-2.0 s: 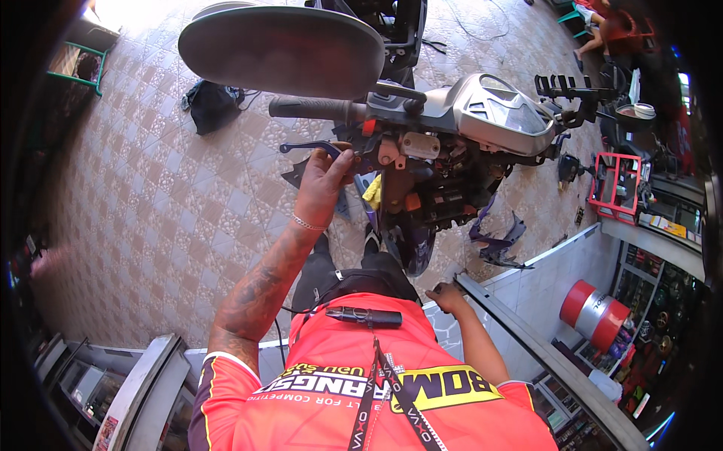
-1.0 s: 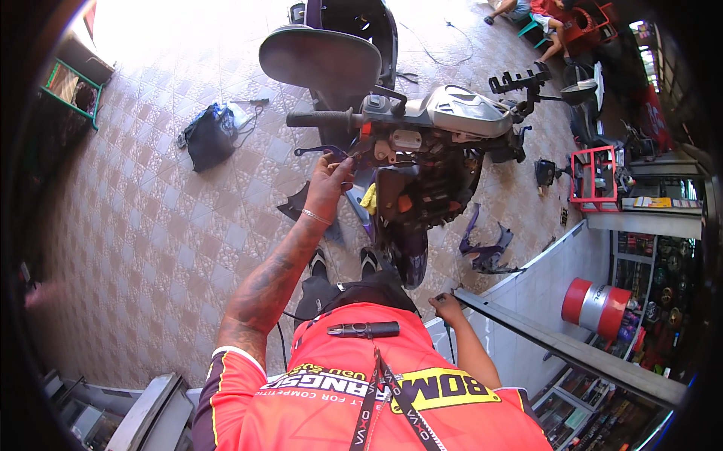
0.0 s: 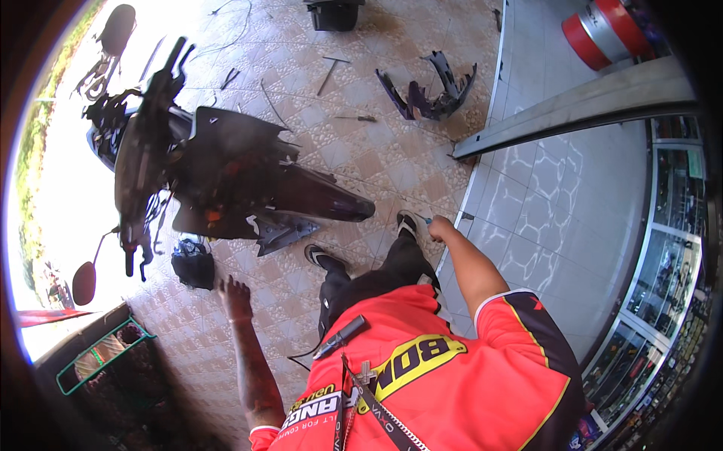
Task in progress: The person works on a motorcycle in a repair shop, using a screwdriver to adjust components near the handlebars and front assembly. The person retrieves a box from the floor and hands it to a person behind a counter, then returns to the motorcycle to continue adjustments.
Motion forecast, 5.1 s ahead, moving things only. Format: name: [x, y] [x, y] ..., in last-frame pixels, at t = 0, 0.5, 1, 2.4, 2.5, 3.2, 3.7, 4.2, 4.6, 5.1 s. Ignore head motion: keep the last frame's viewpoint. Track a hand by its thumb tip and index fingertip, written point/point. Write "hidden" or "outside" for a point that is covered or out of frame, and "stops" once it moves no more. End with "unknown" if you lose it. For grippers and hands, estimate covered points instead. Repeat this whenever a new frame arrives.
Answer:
teal-handled screwdriver: [427, 220] [432, 200] [434, 184] hidden hidden hidden hidden hidden hidden hidden
black and yellow screwdriver: [360, 118] [360, 118] [360, 118] [361, 122] [361, 123] [340, 106] [165, 202] [80, 234] [89, 235] [93, 242]
left hand: [228, 279]/[220, 276] [341, 290]/[321, 285] [355, 284]/[328, 282] [349, 232]/[332, 252] [350, 234]/[333, 254] [330, 227]/[307, 245] [298, 272]/[283, 288] [272, 275]/[255, 290] [246, 271]/[238, 282] [235, 275]/[230, 286]
right hand: [429, 229]/[435, 232] [435, 208]/[438, 207] [440, 213]/[440, 212] [371, 129]/[372, 129] [372, 130]/[375, 131] [344, 101]/[341, 96] [144, 195]/[133, 177] [71, 256]/[60, 239] [77, 248]/[67, 239] [84, 253]/[72, 248]

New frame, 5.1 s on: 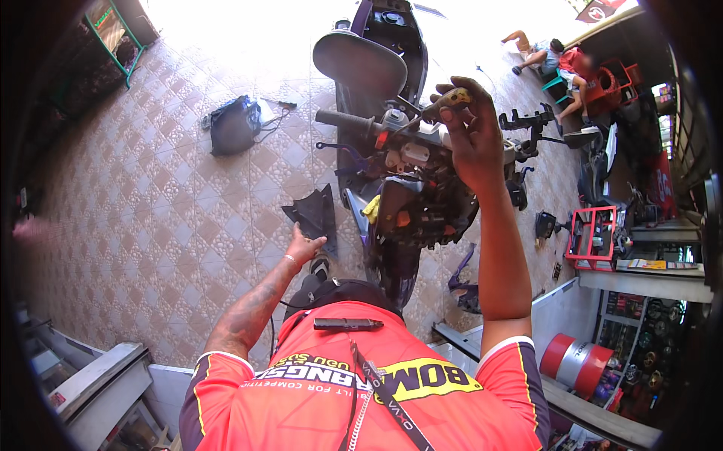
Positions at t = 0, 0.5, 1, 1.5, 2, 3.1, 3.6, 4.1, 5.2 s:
black and yellow screwdriver: [435, 109] [431, 117] [431, 109] [432, 113] [421, 108] [431, 130] [435, 142] [436, 179] [424, 107]
right hand: [447, 112]/[454, 82] [444, 123]/[448, 91] [437, 115]/[444, 87] [463, 87]/[452, 87] [443, 74]/[436, 79] [418, 126]/[444, 116] [425, 150]/[450, 130] [430, 186]/[461, 193] [418, 110]/[440, 80]

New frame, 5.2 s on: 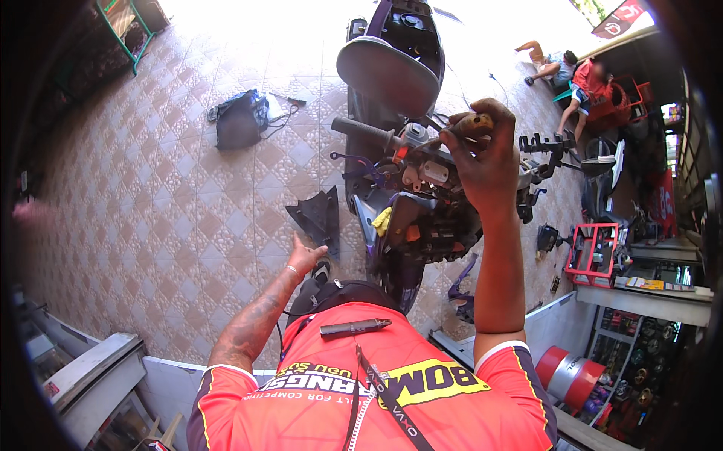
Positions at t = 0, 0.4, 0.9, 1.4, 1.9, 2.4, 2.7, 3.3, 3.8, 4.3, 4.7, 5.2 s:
black and yellow screwdriver: [454, 131] [453, 134] [450, 131] [440, 127] [443, 127] [442, 131] [447, 117] [445, 129] [440, 126] [441, 126] [446, 120] [318, 242]
left hand: [326, 248]/[290, 236] [328, 250]/[292, 235] [333, 248]/[297, 235] [330, 247]/[294, 233] [326, 252]/[290, 236] [322, 260]/[287, 248] [323, 258]/[288, 243] [323, 258]/[288, 245] [323, 258]/[288, 243] [324, 257]/[289, 243] [323, 257]/[288, 243] [297, 231]/[320, 229]
right hand: [448, 133]/[474, 104] [489, 112]/[479, 109] [486, 103]/[476, 103] [476, 96]/[464, 97] [480, 96]/[464, 100] [471, 82]/[468, 112] [441, 83]/[469, 103] [463, 120]/[467, 103] [445, 122]/[440, 110] [455, 128]/[454, 112] [437, 127]/[443, 89] [322, 275]/[328, 269]

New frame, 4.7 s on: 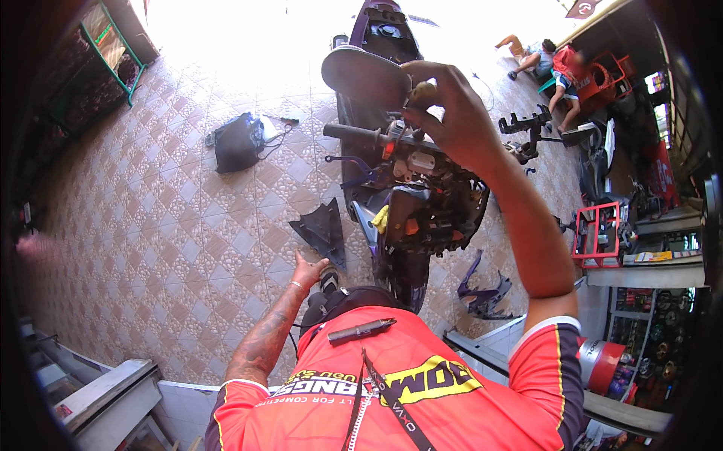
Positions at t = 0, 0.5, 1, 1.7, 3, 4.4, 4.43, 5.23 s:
black and yellow screwdriver: [416, 104] [320, 238] [321, 270] [322, 276] [304, 295] [326, 267] [331, 262] [451, 196]
left hand: [328, 260]/[293, 251] [300, 234]/[322, 230] [307, 239]/[315, 252] [311, 249]/[316, 262] [294, 271]/[301, 284] [314, 253]/[319, 260] [318, 251]/[322, 257] [325, 246]/[311, 232]
right hand: [410, 111]/[409, 78] [325, 262]/[330, 254] [363, 147]/[364, 132] [353, 162]/[364, 149] [389, 164]/[386, 152] [342, 281]/[345, 272] [349, 277]/[351, 269] [457, 209]/[463, 199]

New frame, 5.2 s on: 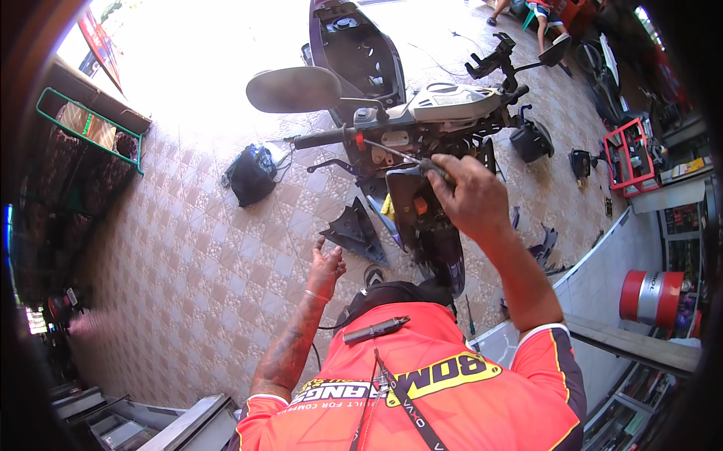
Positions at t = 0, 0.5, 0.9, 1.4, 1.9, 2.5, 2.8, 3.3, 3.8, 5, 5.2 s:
black and yellow screwdriver: [425, 165] [407, 122] [397, 117] [385, 114] [355, 97] [349, 82] [359, 94] [373, 113] [443, 155] [440, 182] [434, 177]
left hand: [338, 249]/[325, 238] [343, 251]/[325, 243] [343, 252]/[323, 244] [344, 251]/[323, 244] [344, 252]/[321, 245] [347, 255]/[325, 248] [349, 256]/[326, 249] [349, 258]/[326, 251] [344, 261]/[321, 257] [354, 264]/[328, 254] [355, 265]/[329, 253]
right hand: [435, 176]/[441, 163] [415, 123]/[424, 117] [412, 117]/[418, 110] [397, 105]/[406, 100] [373, 95]/[369, 92] [360, 98]/[357, 79] [353, 106]/[350, 86] [384, 112]/[386, 99] [455, 166]/[459, 157] [440, 182]/[442, 181] [437, 181]/[443, 179]

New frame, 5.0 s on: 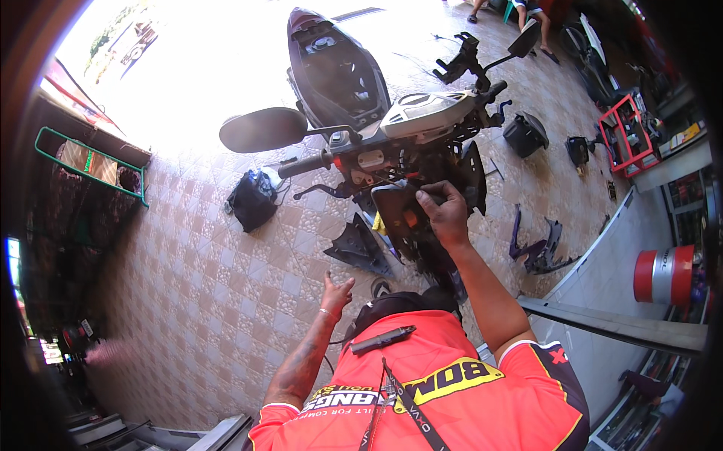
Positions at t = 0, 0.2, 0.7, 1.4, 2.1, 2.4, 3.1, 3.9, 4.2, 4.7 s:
black and yellow screwdriver: [420, 194] [412, 190] [439, 274] [498, 301] [578, 280] [574, 239] [551, 172] [604, 129] [613, 122] [594, 96]
left hand: [353, 281]/[328, 272] [354, 281]/[329, 271] [374, 286]/[359, 272] [481, 309]/[477, 304] [562, 284]/[557, 279] [561, 245]/[555, 242] [549, 177]/[544, 178] [599, 134]/[596, 134] [609, 120]/[607, 121] [593, 95]/[591, 96]
right hand: [420, 194]/[423, 193] [415, 195]/[421, 191] [432, 282]/[434, 281] [512, 314]/[512, 302] [591, 281]/[590, 274] [586, 247]/[585, 238] [567, 266]/[566, 271] [609, 124]/[607, 124] [620, 140]/[618, 141] [613, 191]/[613, 200]

